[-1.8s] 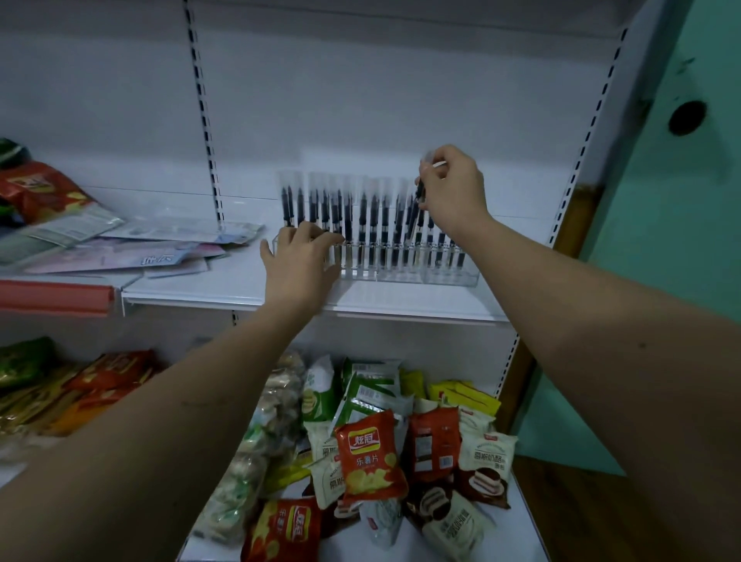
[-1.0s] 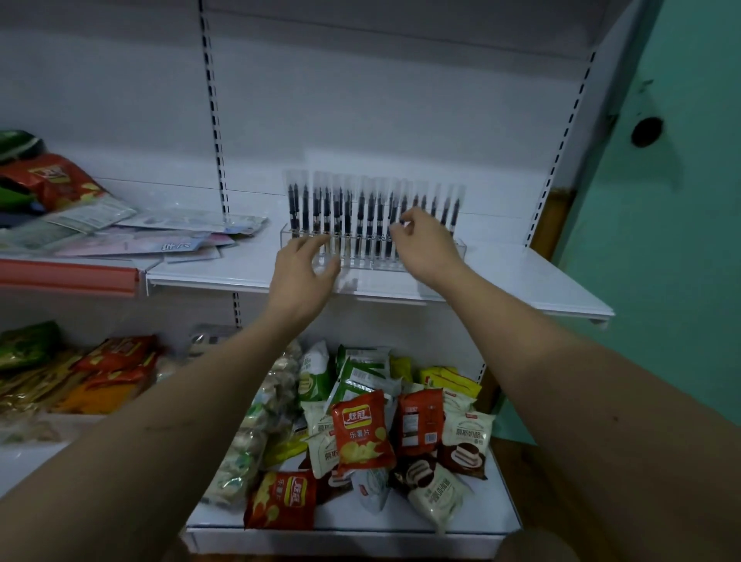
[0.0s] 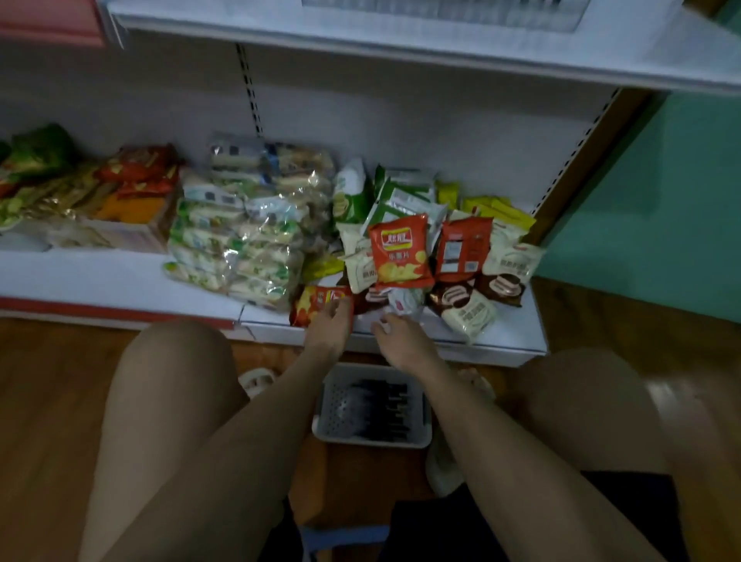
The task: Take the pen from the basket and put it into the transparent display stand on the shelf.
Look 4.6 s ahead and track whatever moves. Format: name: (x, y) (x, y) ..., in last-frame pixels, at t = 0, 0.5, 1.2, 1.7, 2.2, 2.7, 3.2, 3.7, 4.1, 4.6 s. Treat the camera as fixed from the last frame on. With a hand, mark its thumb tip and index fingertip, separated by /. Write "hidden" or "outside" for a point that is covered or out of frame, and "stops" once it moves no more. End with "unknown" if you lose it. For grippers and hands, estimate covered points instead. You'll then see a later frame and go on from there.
black pen with clear cap: hidden hidden (371, 399) (383, 353) (422, 202) outside outside outside hidden hidden
left hand: (346, 294)/(348, 299) (348, 370)/(347, 377) (343, 366)/(352, 378) (358, 313)/(363, 318) (384, 151)/(393, 148) outside outside outside outside (368, 135)/(374, 126)
right hand: (372, 321)/(378, 319) (380, 417)/(380, 424) (377, 400)/(371, 394) (373, 337)/(382, 336) (411, 184)/(422, 177) outside outside outside outside (411, 173)/(416, 151)

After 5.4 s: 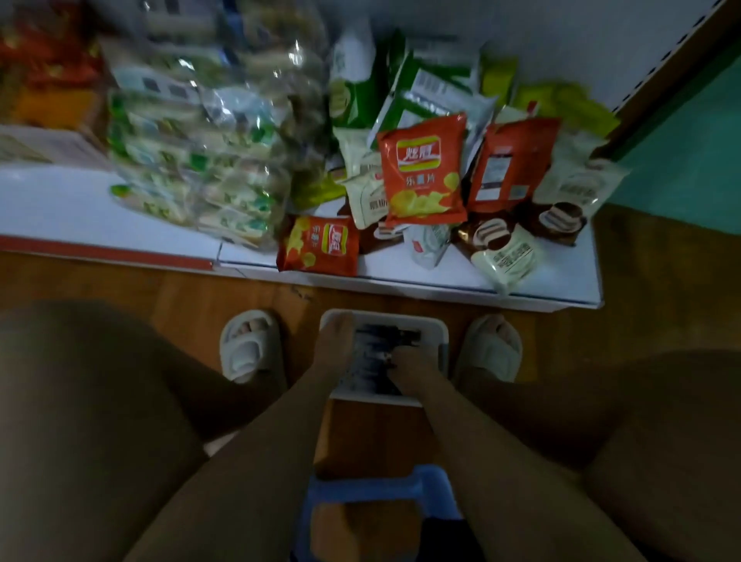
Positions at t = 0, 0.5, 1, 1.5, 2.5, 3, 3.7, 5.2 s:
black pen with clear cap: hidden hidden (406, 318) outside hidden hidden hidden hidden
left hand: (349, 314)/(351, 318) (345, 322)/(354, 327) (364, 259)/(370, 257) outside unknown
right hand: (393, 365)/(395, 374) (392, 366)/(388, 358) (394, 293)/(399, 299) outside unknown

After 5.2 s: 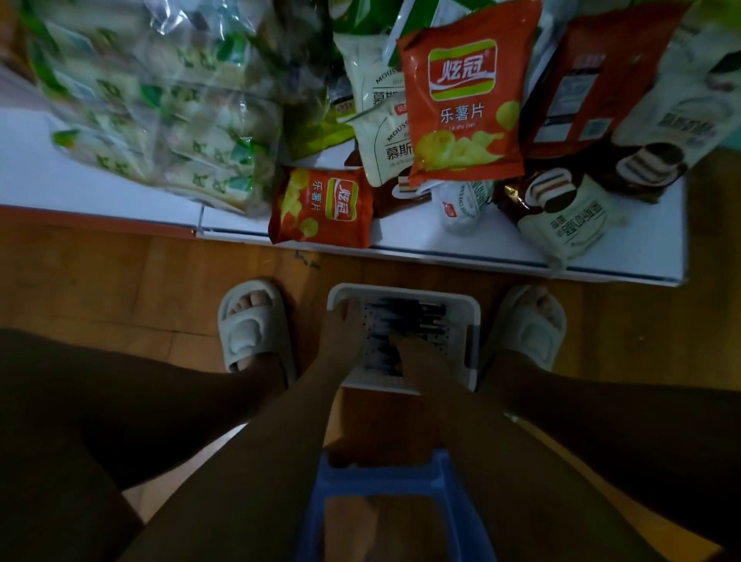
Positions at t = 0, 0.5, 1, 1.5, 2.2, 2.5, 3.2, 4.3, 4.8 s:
black pen with clear cap: hidden (400, 326) (452, 295) hidden hidden hidden hidden hidden hidden
left hand: (354, 300)/(368, 316) (355, 287)/(366, 307) (394, 189)/(403, 180) unknown
right hand: (398, 350)/(397, 340) (405, 333)/(403, 322) (449, 250)/(440, 235) unknown

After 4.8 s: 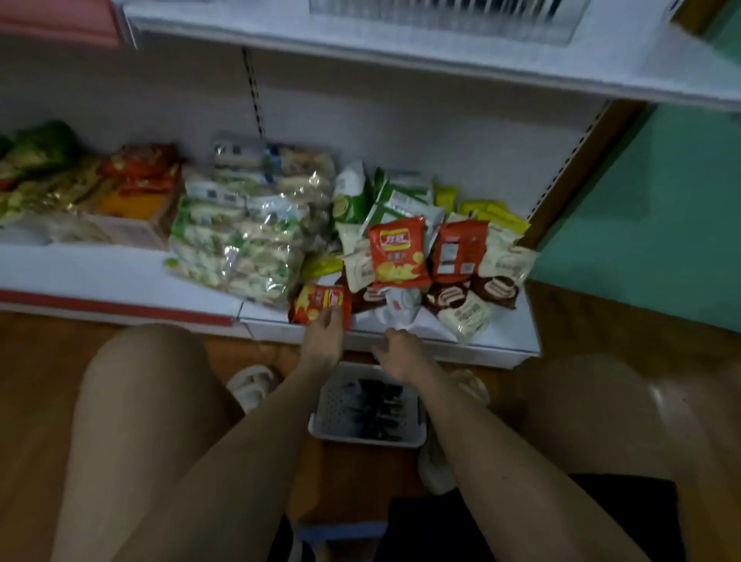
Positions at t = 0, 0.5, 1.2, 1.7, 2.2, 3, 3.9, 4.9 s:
black pen with clear cap: hidden hidden (385, 340) (529, 34) outside outside hidden hidden
left hand: (337, 305)/(345, 309) (336, 366)/(337, 372) (358, 285)/(364, 284) outside outside outside (360, 255)/(371, 258) (336, 374)/(343, 383)
right hand: (372, 345)/(383, 342) (370, 404)/(370, 403) (378, 309)/(371, 310) outside outside outside (392, 284)/(397, 277) (369, 415)/(373, 415)

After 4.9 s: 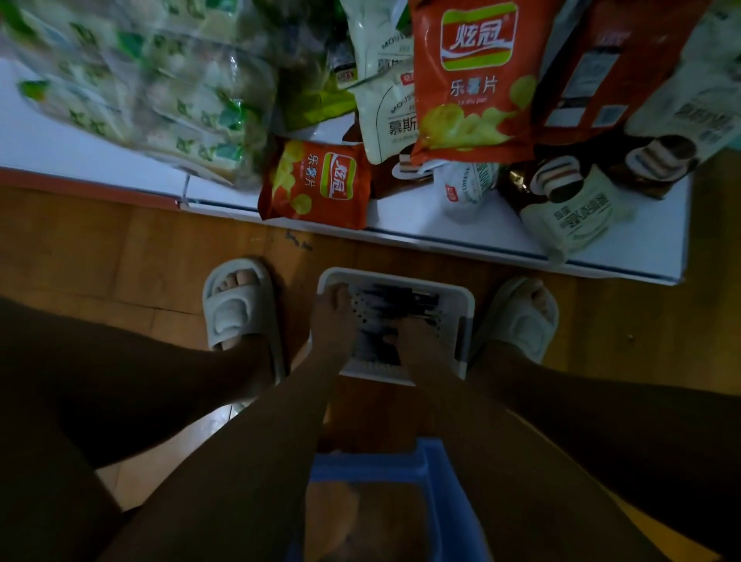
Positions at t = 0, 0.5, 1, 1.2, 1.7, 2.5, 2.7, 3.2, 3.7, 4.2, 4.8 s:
left hand: (344, 290)/(355, 302) (350, 225)/(360, 213) unknown
right hand: (390, 332)/(396, 329) (417, 291)/(420, 299) unknown

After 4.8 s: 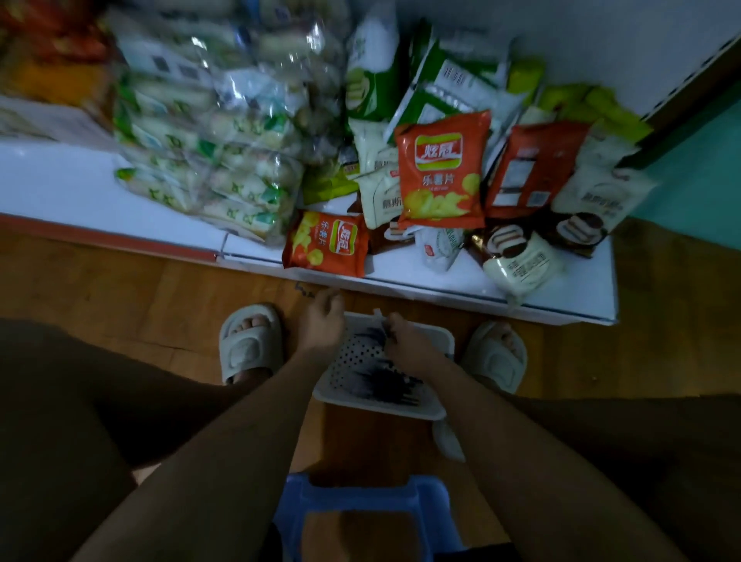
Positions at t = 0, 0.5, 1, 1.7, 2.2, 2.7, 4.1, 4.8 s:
black pen with clear cap: (386, 330) (377, 216) hidden hidden hidden hidden hidden hidden
left hand: (338, 298)/(342, 293) (313, 110)/(326, 86) unknown
right hand: (386, 341)/(382, 330) (349, 126)/(369, 148) unknown

